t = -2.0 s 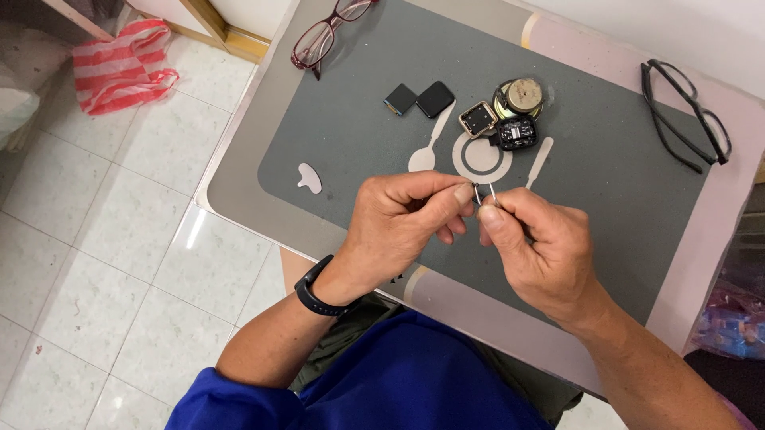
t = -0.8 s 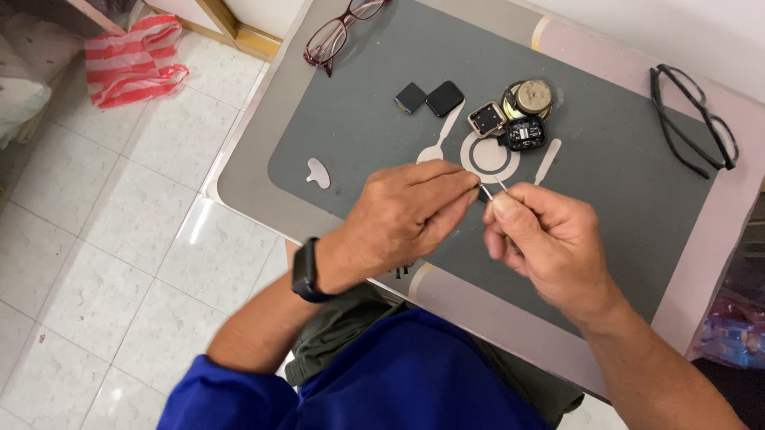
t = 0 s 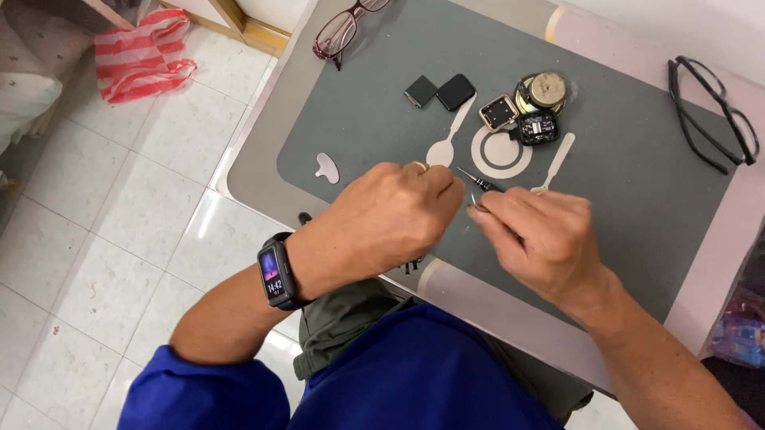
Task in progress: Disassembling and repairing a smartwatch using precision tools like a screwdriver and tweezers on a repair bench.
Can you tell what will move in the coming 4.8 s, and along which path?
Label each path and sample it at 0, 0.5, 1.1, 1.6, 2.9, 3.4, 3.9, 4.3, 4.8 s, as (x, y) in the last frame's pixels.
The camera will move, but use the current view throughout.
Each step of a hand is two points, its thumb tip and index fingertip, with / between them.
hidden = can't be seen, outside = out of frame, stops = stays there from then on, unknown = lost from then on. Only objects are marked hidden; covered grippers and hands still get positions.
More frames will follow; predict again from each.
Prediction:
curved metal tweezers: (479, 207) (476, 196) (554, 195) (538, 210) (513, 186) (488, 208) (488, 208) (481, 210) (501, 239)
left hand: (440, 184)/(444, 196) (453, 187)/(460, 185) (465, 189)/(477, 188) (480, 207)/(482, 215) (458, 193)/(473, 190) (464, 211)/(488, 198) (472, 215)/(476, 202) (461, 219)/(460, 215) (465, 217)/(472, 207)
right hand: (478, 202)/(482, 210) (478, 196)/(479, 214) (504, 187)/(503, 178) (500, 203)/(492, 202) (506, 191)/(487, 196) (498, 212)/(488, 235) (497, 214)/(493, 239) (483, 218)/(491, 237) (493, 206)/(488, 241)

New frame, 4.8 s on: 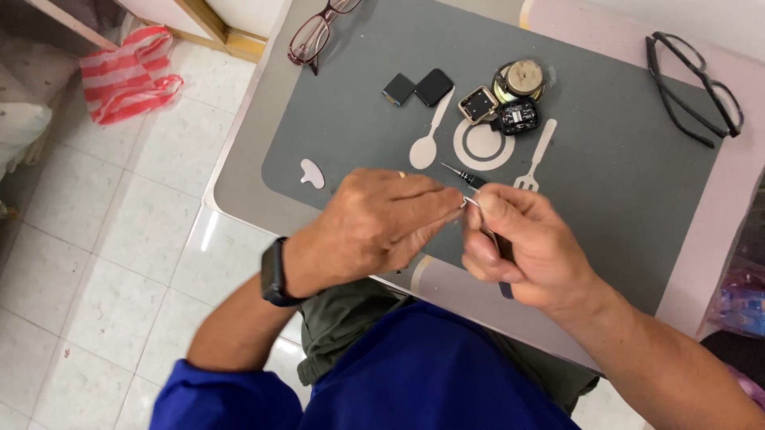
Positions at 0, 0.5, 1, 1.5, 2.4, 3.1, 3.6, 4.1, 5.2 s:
curved metal tweezers: (489, 233) (455, 199) (470, 190) (473, 234) stops
black precision screwdriver: (476, 182) (476, 182) (476, 182) (476, 182) (497, 187) (481, 183) stops
tiny metal screw part: (463, 202) (433, 182) (410, 165) (390, 152) (430, 150) (436, 153) (436, 153) (437, 155) (443, 160)
left hand: (446, 214)/(454, 204) (403, 214)/(410, 221) (381, 152)/(391, 150) (383, 157)/(394, 171) (425, 163)/(436, 151) (431, 168)/(436, 152) (433, 170)/(436, 152) (430, 166)/(433, 154) (434, 173)/(437, 158)
right hand: (478, 200)/(476, 236) (452, 217)/(461, 221) (468, 193)/(471, 215) (496, 202)/(507, 179) (525, 188)/(511, 181) (488, 192)/(492, 192) (486, 191)/(489, 191) (491, 191)/(490, 201) (481, 199)/(488, 208)

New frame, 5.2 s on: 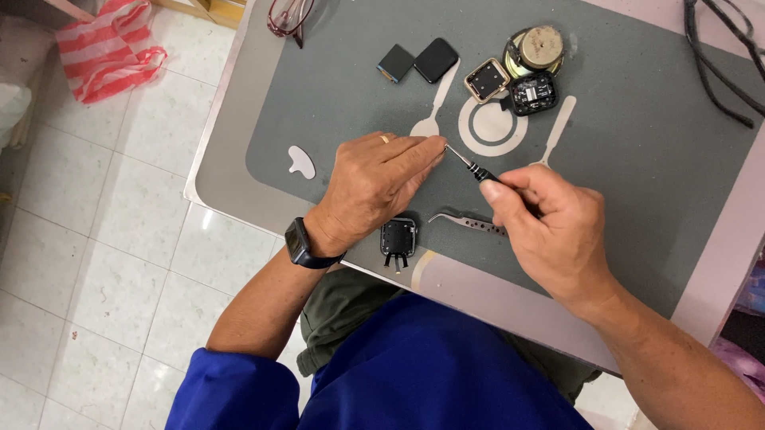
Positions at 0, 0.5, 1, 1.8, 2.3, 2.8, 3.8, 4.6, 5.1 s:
black precision screwdriver: (491, 179) (497, 185) (488, 182) (496, 203) (500, 202) (498, 192) (518, 188) (530, 185) (520, 195)
tiny metal screw part: (446, 145) (448, 146) (451, 149) (460, 181) (466, 177) (447, 154) (485, 199) (474, 158) (467, 131)
left hand: (436, 159)/(440, 143) (436, 158)/(450, 145) (436, 161)/(450, 148) (438, 183)/(456, 167) (440, 184)/(461, 163) (437, 171)/(451, 162) (487, 191)/(483, 212) (460, 131)/(463, 124) (454, 137)/(464, 120)
right hand: (488, 187)/(497, 197) (491, 186)/(501, 185) (496, 180)/(495, 197) (513, 194)/(485, 209) (491, 208)/(501, 194) (496, 195)/(491, 190) (490, 208)/(491, 200) (518, 186)/(514, 171) (506, 193)/(505, 173)

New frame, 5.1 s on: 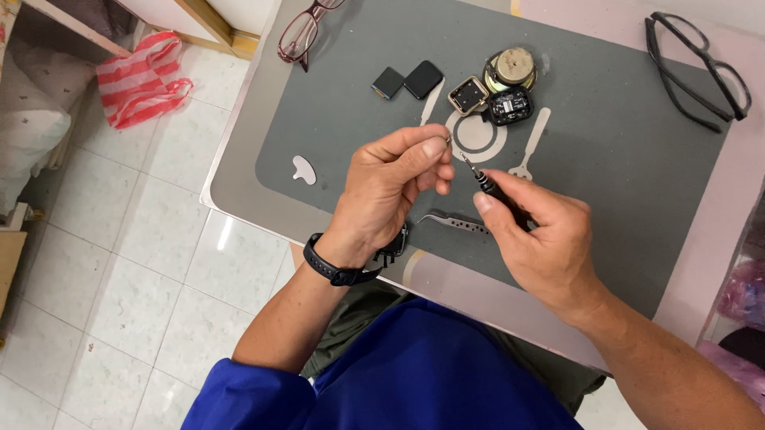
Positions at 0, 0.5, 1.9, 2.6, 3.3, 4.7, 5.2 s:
black precision screwdriver: (498, 195) (498, 191) (496, 195) (486, 205) (483, 200) (463, 207) (493, 180)
tiny metal screw part: (448, 139) (455, 145) (453, 158) (437, 174) (440, 173) (423, 204) (397, 186)
left hand: (436, 143)/(446, 129) (442, 150)/(452, 138) (444, 161)/(450, 149) (430, 172)/(430, 145) (433, 179)/(445, 160) (421, 202)/(420, 209) (386, 187)/(397, 179)
right hand: (486, 193)/(484, 175) (486, 191)/(488, 169) (486, 195)/(490, 177) (471, 209)/(473, 191) (471, 200)/(474, 190) (472, 206)/(467, 191) (503, 168)/(517, 132)

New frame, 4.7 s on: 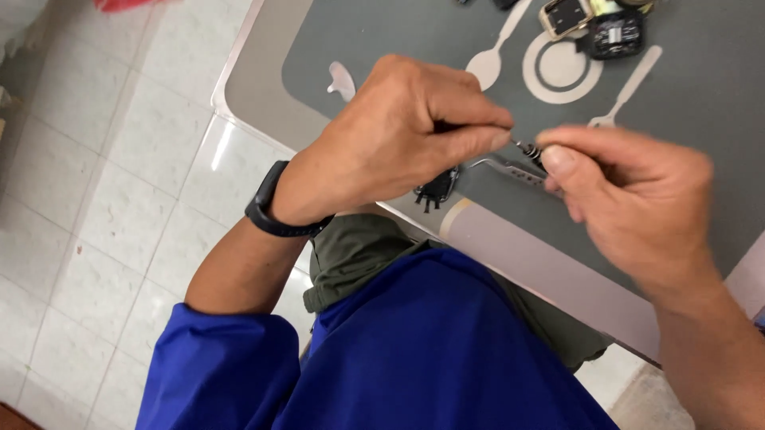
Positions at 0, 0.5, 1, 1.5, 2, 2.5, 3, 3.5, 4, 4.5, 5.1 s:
black precision screwdriver: (535, 154) (583, 126) (580, 105) (586, 106) (554, 138) (533, 150) (503, 158) (483, 162) (458, 156) stops
black smartwatch body with prongs: (438, 185) (438, 185) (438, 185) (438, 185) (442, 151) (443, 154) stops
tiny metal screw part: (512, 140) (474, 113) (498, 104) (506, 101) (469, 153) (446, 159) hidden hidden hidden hidden hidden
left hand: (512, 137)/(504, 146) (463, 112)/(473, 105) (494, 112)/(500, 83) (465, 188)/(430, 113) (434, 176)/(445, 123) (432, 168)/(443, 134) (429, 167)/(436, 138) (428, 168)/(434, 139) (431, 171)/(434, 135) (436, 170)/(435, 137) (436, 170)/(441, 133)
right hand: (548, 155)/(545, 136) (606, 111)/(634, 66) (600, 87)/(601, 56) (602, 98)/(612, 54) (567, 131)/(583, 77) (530, 145)/(555, 84) (495, 151)/(499, 96) (482, 151)/(473, 111) (460, 148)/(421, 115) (459, 151)/(418, 112) (457, 151)/(424, 118)

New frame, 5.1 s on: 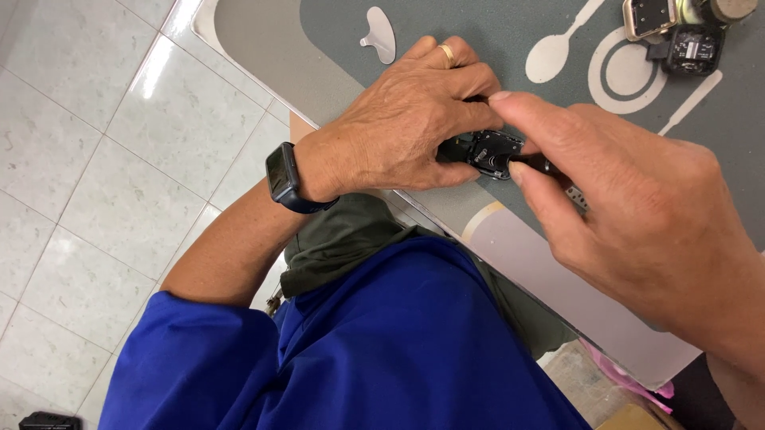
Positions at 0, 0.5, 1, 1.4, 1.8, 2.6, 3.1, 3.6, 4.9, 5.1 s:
black precision screwdriver: (534, 162) (534, 164) (535, 161) (534, 161) (524, 164) (481, 159) (479, 161) (477, 163) (568, 178) (589, 188)
black smartwatch body with prongs: (495, 154) (494, 154) (495, 153) (495, 154) (491, 153) (468, 150) (468, 154) (468, 158) (530, 150) (532, 159)
left hand: (481, 166)/(500, 125) (481, 164)/(506, 124) (482, 164)/(493, 128) (483, 162)/(509, 123) (481, 162)/(485, 132) (478, 159)/(472, 137) (481, 151)/(468, 142) (482, 162)/(467, 124) (511, 198)/(506, 126) (511, 199)/(577, 131)
right hand: (531, 155)/(505, 108) (533, 156)/(505, 113) (534, 151)/(507, 110) (533, 153)/(505, 109) (523, 160)/(496, 116) (484, 164)/(469, 129) (482, 157)/(462, 141) (496, 156)/(452, 124) (583, 180)/(554, 137) (605, 198)/(587, 151)

